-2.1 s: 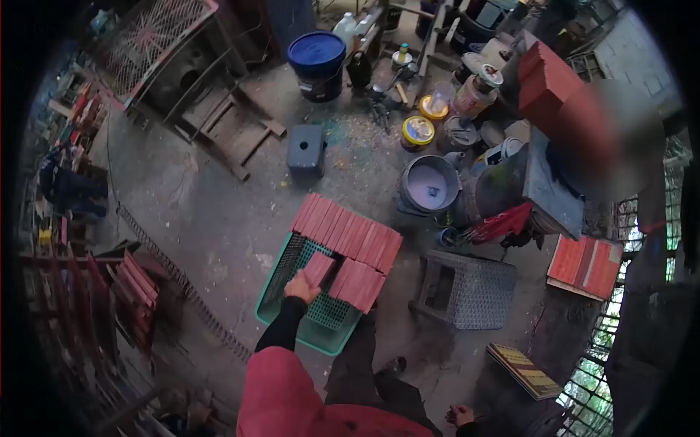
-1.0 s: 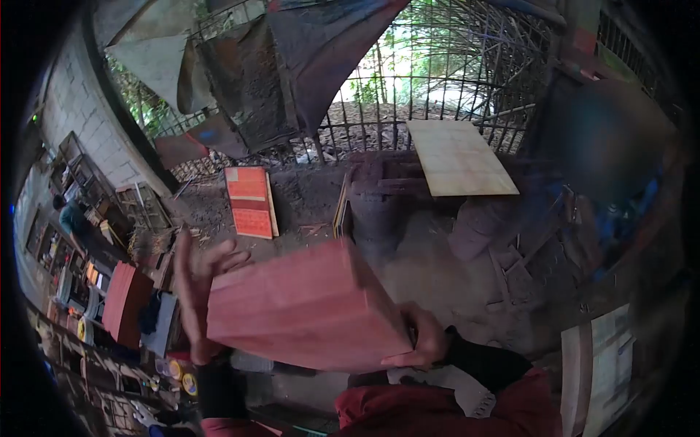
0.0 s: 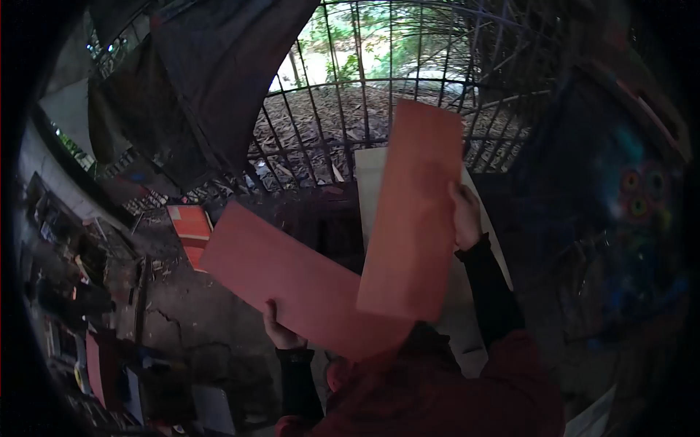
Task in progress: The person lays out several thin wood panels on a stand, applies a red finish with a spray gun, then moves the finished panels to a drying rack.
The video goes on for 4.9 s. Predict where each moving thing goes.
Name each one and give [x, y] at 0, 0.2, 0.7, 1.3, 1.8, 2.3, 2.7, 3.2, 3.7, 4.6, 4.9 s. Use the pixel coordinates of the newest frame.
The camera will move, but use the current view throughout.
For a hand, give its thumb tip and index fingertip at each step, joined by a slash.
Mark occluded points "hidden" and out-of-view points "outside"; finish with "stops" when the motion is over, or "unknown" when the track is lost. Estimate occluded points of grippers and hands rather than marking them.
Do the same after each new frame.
red wood panel: [413, 208] [422, 162] [405, 161] [406, 159] [408, 157] stops
red wood panel: [293, 282] [282, 295] [289, 304] [306, 283] [298, 298] [301, 285] [321, 256] [377, 208] [407, 191] [413, 191] [413, 191]
red wood panel: hidden hidden hidden hidden hidden hidden hidden [356, 259] [360, 267] [398, 249] [414, 239]
left hand: [264, 305]/[276, 284] [241, 318]/[246, 300] [255, 322]/[253, 309] [270, 300]/[271, 286] [264, 318]/[264, 303] [268, 305]/[268, 290] [286, 278]/[294, 261] [327, 273]/[340, 260] [332, 283]/[342, 271] [400, 297]/[408, 291] [426, 313]/[430, 311]
right hand: [453, 182]/[444, 186] [453, 160]/[449, 159] [421, 166]/[421, 165] [412, 167]/[416, 172] [395, 175]/[409, 157] [393, 171]/[406, 154] [344, 223]/[335, 215] [388, 178]/[395, 184] [405, 166]/[412, 172] [407, 218]/[411, 222] [417, 207]/[419, 210]

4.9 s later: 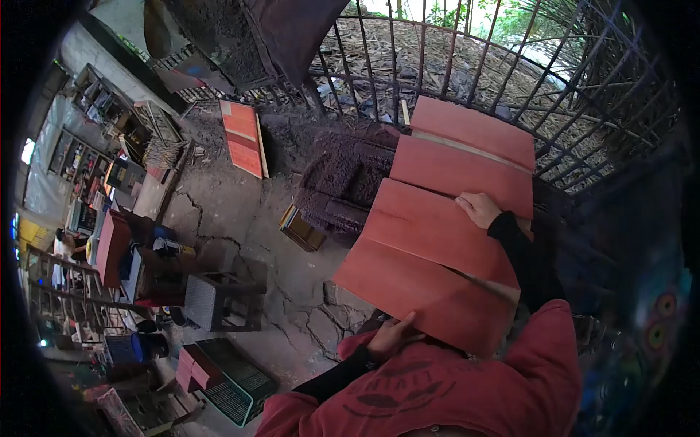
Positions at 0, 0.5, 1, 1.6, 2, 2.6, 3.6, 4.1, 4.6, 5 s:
red wood panel: [443, 229] [447, 237] [453, 235] [461, 234] stops
red wood panel: [422, 295] [425, 301] [428, 301] [428, 301] [436, 302] stops
left hand: [412, 314]/[418, 311] [404, 322]/[417, 322] [377, 248]/[375, 229] [363, 271]/[353, 276] [373, 318]/[357, 271] [362, 299]/[362, 284] [413, 104]/[411, 105] [417, 101]/[418, 99] [388, 128]/[386, 133] [407, 152]/[405, 150]
right hand: [459, 200]/[462, 203] [519, 255]/[523, 248] [507, 286]/[524, 269] [492, 336]/[511, 318] [480, 356]/[519, 319] [497, 341]/[514, 317] [530, 141]/[525, 140] [531, 138]/[524, 137] [537, 175]/[534, 176] [532, 195]/[536, 190]

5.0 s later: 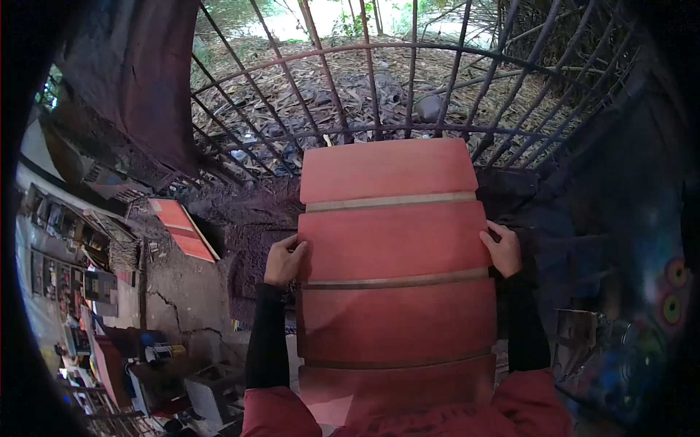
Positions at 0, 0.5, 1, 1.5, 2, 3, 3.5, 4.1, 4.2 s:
left hand: [304, 244]/[304, 238] [305, 241]/[305, 237] [293, 303]/[296, 298] [302, 323]/[303, 319] [296, 288]/[298, 283] [297, 273]/[297, 266] [306, 393]/[308, 388] stops
right hand: [483, 233]/[487, 220] [483, 230]/[487, 218] [498, 292]/[498, 283] [490, 303]/[495, 291] [494, 267]/[496, 258] [496, 258]/[498, 250] [493, 377]/[492, 367] [494, 371]/[492, 361] [494, 369]/[493, 359]

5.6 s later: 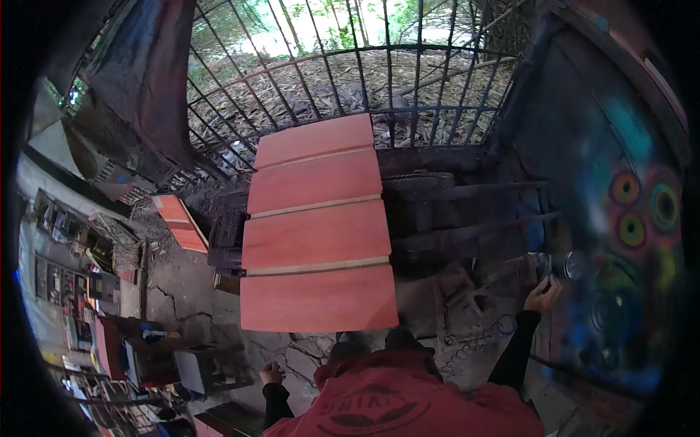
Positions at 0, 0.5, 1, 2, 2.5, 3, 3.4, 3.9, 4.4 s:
metal spray gun with cup: [550, 265] [552, 266] [555, 263] [431, 428] [479, 354] [447, 118] [438, 92] [444, 114] [462, 151]
blue coiled air hose: [479, 344] [479, 344] [479, 344] outside [454, 385] [481, 228] [468, 206] [471, 232] [475, 286]
left hand: [273, 361]/[277, 363] [282, 372]/[285, 374] [295, 378]/[297, 379] outside [440, 403]/[443, 405] [489, 317]/[485, 331] [495, 284]/[493, 287] [486, 311]/[486, 306] [476, 348]/[478, 345]
right hand: [546, 276]/[550, 278] [549, 273]/[551, 278] [543, 272]/[557, 273] outside/[402, 431] [475, 374]/[461, 363] [459, 114]/[457, 124] [438, 97]/[437, 105] [446, 121]/[446, 128] [463, 162]/[461, 169]

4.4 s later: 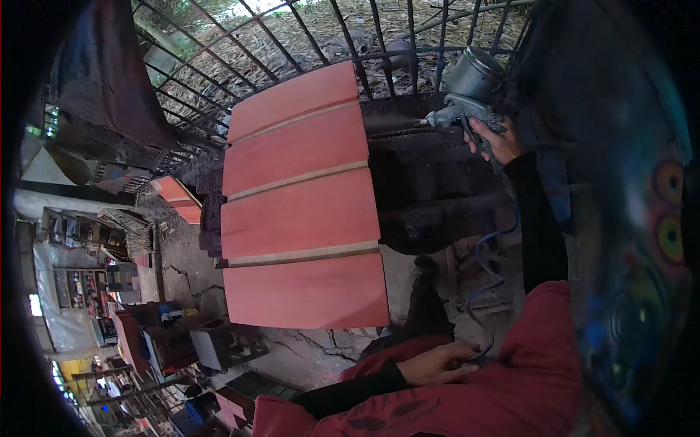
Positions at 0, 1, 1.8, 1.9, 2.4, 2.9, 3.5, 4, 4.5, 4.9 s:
metal spray gun with cup: [470, 104] [508, 276] [500, 371] [497, 376] [474, 394] [413, 434] [363, 436] [289, 416] [239, 398] [198, 360]
blue coiled air hose: [485, 279] [465, 377] [453, 411] [452, 412] [439, 389] [384, 399] [361, 403] [336, 402] [317, 399] [313, 389]
left hand: [473, 369]/[478, 359] outside outside outside [397, 411]/[404, 401] [355, 405]/[360, 396] [329, 410]/[332, 404] [316, 407]/[322, 399] [311, 399]/[317, 391] [292, 403]/[297, 393]
right hand: [473, 119]/[470, 128] [510, 296]/[504, 297] [496, 389]/[491, 385] [490, 395]/[486, 390] [461, 415]/[457, 398] outside/[399, 428] [348, 436]/[355, 430] [285, 422]/[288, 417] [239, 410]/[240, 397] [206, 377]/[202, 361]

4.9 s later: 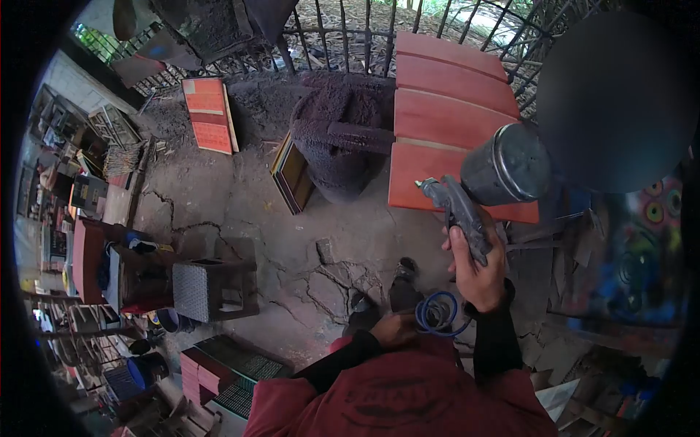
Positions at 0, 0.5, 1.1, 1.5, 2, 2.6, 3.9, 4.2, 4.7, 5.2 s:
metal spray gun with cup: [470, 194] [514, 178] [590, 209] [601, 158] [544, 104] [452, 67] [527, 59] [554, 76] [611, 139] [600, 240]
blue coiled air hose: [439, 315] [464, 296] [511, 288] [533, 248] [501, 214] [452, 196] [517, 172] [529, 185] [527, 222] [498, 298]
left hand: [419, 335]/[425, 320] [428, 321]/[433, 311] [463, 310]/[471, 301] [487, 294]/[491, 286] [461, 278]/[460, 271] [433, 274]/[436, 267] [501, 243]/[501, 246] [510, 248]/[507, 253] [499, 251]/[498, 242] [384, 153]/[379, 156]
right hand: [455, 234]/[458, 205] [504, 202]/[501, 195] [584, 221]/[574, 225] [595, 166]/[588, 169] [540, 114]/[536, 120] [451, 80]/[448, 82] [523, 65]/[520, 72] [550, 79]/[546, 86] [607, 155]/[603, 149] [593, 260]/[592, 252]

